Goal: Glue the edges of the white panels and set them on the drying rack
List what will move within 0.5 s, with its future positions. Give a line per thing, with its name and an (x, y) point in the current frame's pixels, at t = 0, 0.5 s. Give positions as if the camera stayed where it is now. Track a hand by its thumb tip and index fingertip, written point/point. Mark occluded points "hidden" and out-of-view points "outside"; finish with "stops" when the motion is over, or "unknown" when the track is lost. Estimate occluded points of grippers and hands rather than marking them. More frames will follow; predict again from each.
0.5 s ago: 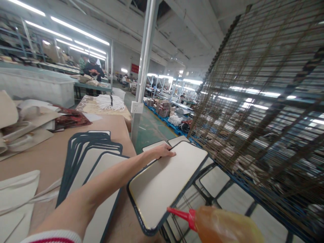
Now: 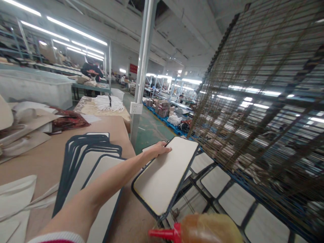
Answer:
white panel with dark border: (166, 174) (174, 190)
left hand: (172, 151)/(171, 150) (172, 176)/(177, 171)

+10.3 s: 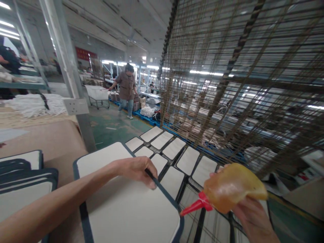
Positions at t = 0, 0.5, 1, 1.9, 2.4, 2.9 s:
glue bottle with red nozzle: (232, 188) (239, 197) (237, 199) hidden hidden (218, 194)
white panel with dark border: (127, 202) (129, 202) (122, 206) (115, 197) (121, 199) (121, 203)
left hand: (159, 191)/(154, 191) (157, 179)/(149, 180) (151, 174)/(142, 176) (140, 163)/(132, 167) (136, 161)/(127, 168) (130, 167)/(122, 174)
right hand: (238, 191)/(226, 167) (238, 203)/(235, 188) (237, 206)/(236, 192) unknown

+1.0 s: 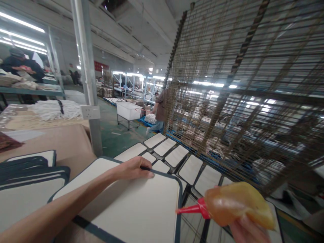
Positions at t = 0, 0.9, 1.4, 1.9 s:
glue bottle with red nozzle: (235, 205) hidden hidden (218, 199)
white panel with dark border: (127, 202) (121, 195) (125, 198) (125, 202)
left hand: (154, 176)/(146, 177) (144, 165)/(136, 169) (140, 163)/(132, 169) (135, 169)/(127, 175)

